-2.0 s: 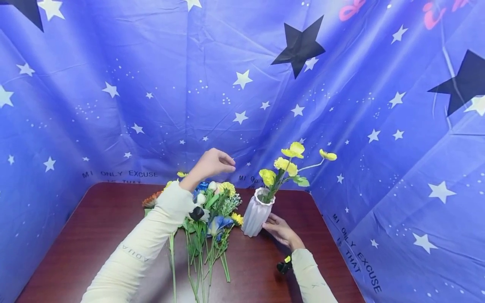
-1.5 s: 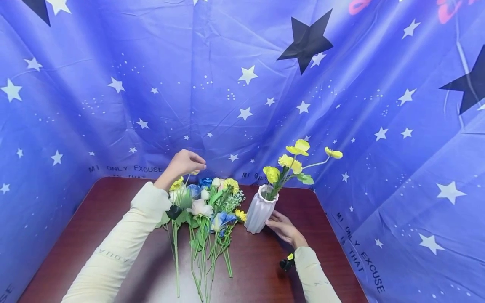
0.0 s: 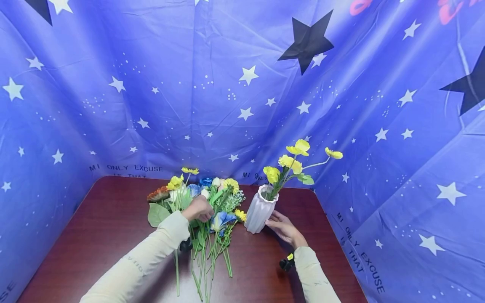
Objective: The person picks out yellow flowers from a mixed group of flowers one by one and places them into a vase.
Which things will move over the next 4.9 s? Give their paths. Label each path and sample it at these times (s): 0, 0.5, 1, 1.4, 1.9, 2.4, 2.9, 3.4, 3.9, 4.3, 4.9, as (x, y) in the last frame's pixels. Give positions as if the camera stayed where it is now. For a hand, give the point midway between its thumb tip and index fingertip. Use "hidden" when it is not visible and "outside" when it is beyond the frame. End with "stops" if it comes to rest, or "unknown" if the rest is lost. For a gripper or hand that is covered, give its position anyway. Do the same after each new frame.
yellow carnation: (224, 194) (224, 194) (224, 193) (224, 194) (225, 192) (222, 191) (230, 181) (231, 175) (231, 163) (234, 155) (237, 142)
left hand: (218, 214) (216, 221) (217, 223) (216, 223) (218, 219) (216, 215) (220, 206) (224, 202) (229, 194) (236, 187) (242, 176)

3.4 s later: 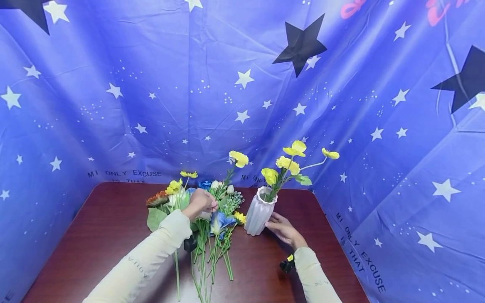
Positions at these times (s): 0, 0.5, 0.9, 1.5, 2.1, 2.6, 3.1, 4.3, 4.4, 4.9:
yellow carnation: (229, 178) (228, 166) (232, 157) (235, 145) (235, 126) (227, 116) (226, 110) (242, 122) (244, 123) (252, 130)
left hand: (223, 204) (228, 196) (235, 189) (240, 178) (247, 161) (251, 151) (255, 144) (266, 150) (267, 152) (269, 158)

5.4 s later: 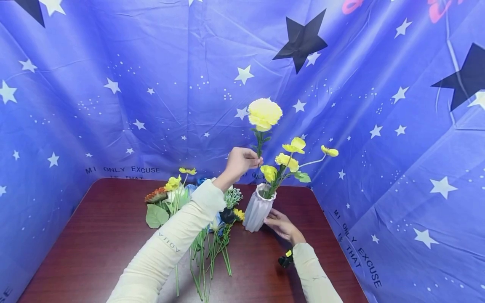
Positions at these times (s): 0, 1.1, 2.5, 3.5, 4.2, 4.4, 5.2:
yellow carnation: (261, 136) (271, 142) (269, 143) (274, 149) stops
left hand: (268, 160) (267, 173) (270, 178) (271, 186) stops

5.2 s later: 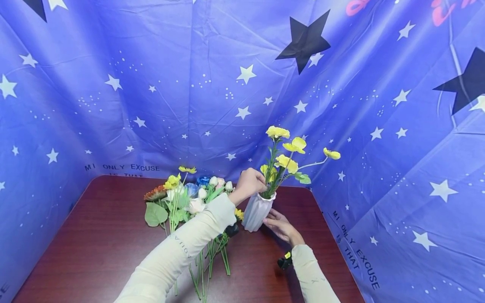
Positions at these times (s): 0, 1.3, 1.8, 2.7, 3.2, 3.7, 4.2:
yellow carnation: (274, 151) (274, 155) (271, 155) (270, 155) (266, 158) (266, 158) (273, 158)

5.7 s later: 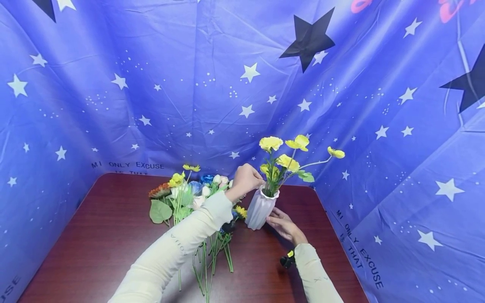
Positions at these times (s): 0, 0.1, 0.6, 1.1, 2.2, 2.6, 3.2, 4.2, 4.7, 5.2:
left hand: (270, 183) (268, 183) (255, 179) (234, 179) (190, 192) (186, 204) (182, 211) (183, 223) (184, 224) (185, 215)

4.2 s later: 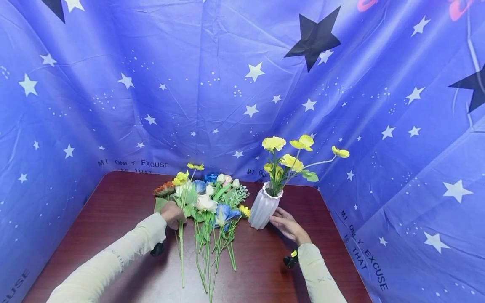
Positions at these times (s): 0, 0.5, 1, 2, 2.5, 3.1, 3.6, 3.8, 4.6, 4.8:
yellow poppy stem with several blooms: (183, 200) (182, 200) (186, 199) (191, 186) (201, 173) (214, 164) (216, 155) (219, 153) (226, 136) (232, 130)
left hand: (187, 221) (188, 222) (189, 214) (191, 195) (197, 187) (211, 179) (220, 171) (223, 170) (233, 156) (239, 151)

